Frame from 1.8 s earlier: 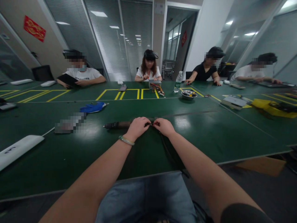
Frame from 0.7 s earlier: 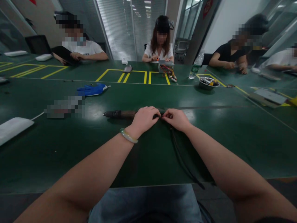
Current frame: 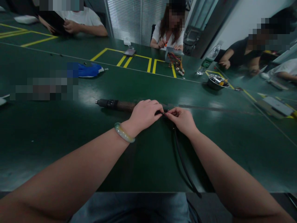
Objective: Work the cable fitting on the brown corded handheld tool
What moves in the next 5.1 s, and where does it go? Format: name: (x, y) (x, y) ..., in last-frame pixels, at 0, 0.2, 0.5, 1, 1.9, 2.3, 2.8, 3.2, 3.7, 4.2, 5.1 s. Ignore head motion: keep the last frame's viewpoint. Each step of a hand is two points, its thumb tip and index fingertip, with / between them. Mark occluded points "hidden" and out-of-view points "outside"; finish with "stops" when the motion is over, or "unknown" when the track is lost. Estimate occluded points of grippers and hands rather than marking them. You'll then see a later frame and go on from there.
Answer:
left hand: (162, 114)/(161, 112) (162, 114)/(161, 112) (162, 114)/(162, 112) (163, 115)/(161, 112) (163, 113)/(161, 113) (163, 114)/(161, 112) (163, 114)/(160, 112) (163, 114)/(161, 110) (161, 114)/(162, 110) (161, 113)/(165, 108) (161, 129)/(163, 133)

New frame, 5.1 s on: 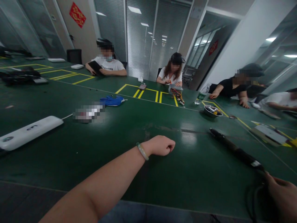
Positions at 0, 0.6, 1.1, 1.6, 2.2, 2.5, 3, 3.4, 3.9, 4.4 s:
brown corded electric screwdriver: hidden hidden (239, 149) (214, 137) (146, 134) (147, 134) (155, 132) (156, 132) (150, 130) (152, 133)
left hand: (169, 149)/(170, 152) (169, 149)/(170, 152) (170, 148)/(170, 152) (171, 147)/(172, 151) (166, 132)/(170, 133) (166, 128)/(169, 126) (170, 135)/(170, 130) (172, 139)/(175, 130) (161, 138)/(165, 132) (168, 143)/(170, 140)

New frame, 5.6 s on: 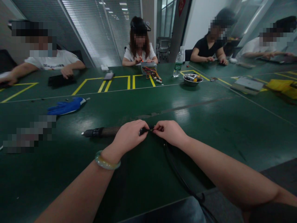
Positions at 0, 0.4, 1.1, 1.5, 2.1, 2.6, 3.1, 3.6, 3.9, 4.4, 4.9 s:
brown corded electric screwdriver: (117, 132) (117, 131) (117, 131) (117, 131) (117, 131) (116, 131) (117, 131) (117, 131) (118, 131) (131, 124) (229, 116)
left hand: (147, 133)/(148, 129) (147, 132)/(148, 129) (147, 132)/(147, 130) (147, 132)/(147, 129) (147, 132)/(148, 129) (147, 131)/(147, 129) (147, 131)/(148, 127) (145, 129)/(149, 123) (149, 142)/(153, 146) (148, 149)/(152, 155) (149, 149)/(153, 154)
right hand: (155, 132)/(155, 131) (153, 132)/(155, 131) (152, 131)/(153, 132) (152, 131)/(152, 131) (152, 131)/(152, 131) (151, 130)/(152, 128) (151, 129)/(150, 127) (151, 129)/(150, 126) (151, 129)/(150, 127) (164, 118)/(164, 118) (259, 133)/(257, 135)

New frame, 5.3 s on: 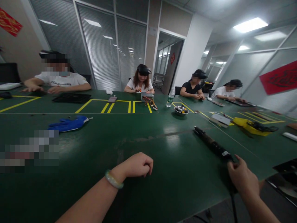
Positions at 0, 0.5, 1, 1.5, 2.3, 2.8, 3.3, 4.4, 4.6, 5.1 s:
brown corded electric screwdriver: (212, 144) (210, 141) (185, 141) (125, 148) (123, 148) (124, 148) (119, 150) stops
left hand: (148, 170)/(150, 175) (147, 170)/(149, 175) (147, 171)/(149, 178) (151, 172)/(150, 176) (148, 154)/(149, 143) (147, 153)/(149, 144) (144, 152)/(146, 146) (146, 150)/(147, 148) stops
right hand: (229, 160)/(235, 157) (214, 148)/(220, 147) (193, 150)/(194, 145) (140, 150)/(135, 145) (159, 167)/(162, 165) (153, 156)/(155, 157) (155, 147)/(156, 148) (151, 150)/(152, 151) stops

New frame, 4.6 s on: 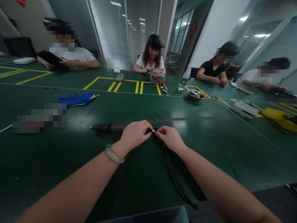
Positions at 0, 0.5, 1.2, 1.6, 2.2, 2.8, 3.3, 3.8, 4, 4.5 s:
brown corded electric screwdriver: (123, 129) (123, 128) (123, 128) (123, 128) (123, 128) (209, 129) (247, 139) (244, 137) (242, 136) (237, 135)
left hand: (151, 132)/(152, 130) (151, 132)/(152, 130) (150, 133)/(152, 127) (148, 132)/(151, 125) (149, 130)/(151, 123) (154, 146)/(161, 141) (155, 147)/(162, 143) (155, 147)/(161, 144) (155, 147)/(161, 144) (155, 140)/(160, 138)
right hand: (156, 132)/(157, 134) (155, 132)/(156, 133) (155, 131)/(156, 132) (156, 130)/(156, 131) (156, 130)/(156, 130) (238, 145)/(238, 150) (255, 161)/(259, 168) (251, 146)/(269, 143) (240, 140)/(256, 139) (240, 144)/(253, 139)

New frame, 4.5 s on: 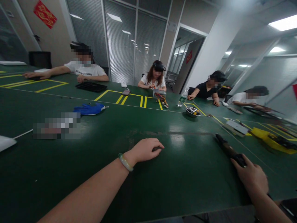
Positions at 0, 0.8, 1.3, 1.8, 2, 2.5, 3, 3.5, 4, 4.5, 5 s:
brown corded electric screwdriver: (230, 151) (135, 140) (133, 141) (134, 141) (134, 141) (134, 140) (132, 145) (132, 148) (129, 147) stops
left hand: (161, 151)/(165, 149) (160, 147)/(165, 145) (158, 142)/(159, 135) (158, 148)/(159, 141) (157, 148)/(159, 141) (157, 142)/(154, 134) (160, 150)/(155, 143) (159, 151)/(160, 147) (154, 147)/(154, 147) stops
right hand: (233, 159)/(244, 155) (146, 144)/(140, 136) (183, 171)/(183, 157) (166, 165)/(168, 162) (164, 161)/(165, 160) (167, 154)/(167, 155) (167, 158)/(167, 158) (165, 158)/(164, 158) (160, 153)/(163, 153) (163, 150)/(161, 150) (161, 148)/(160, 148)

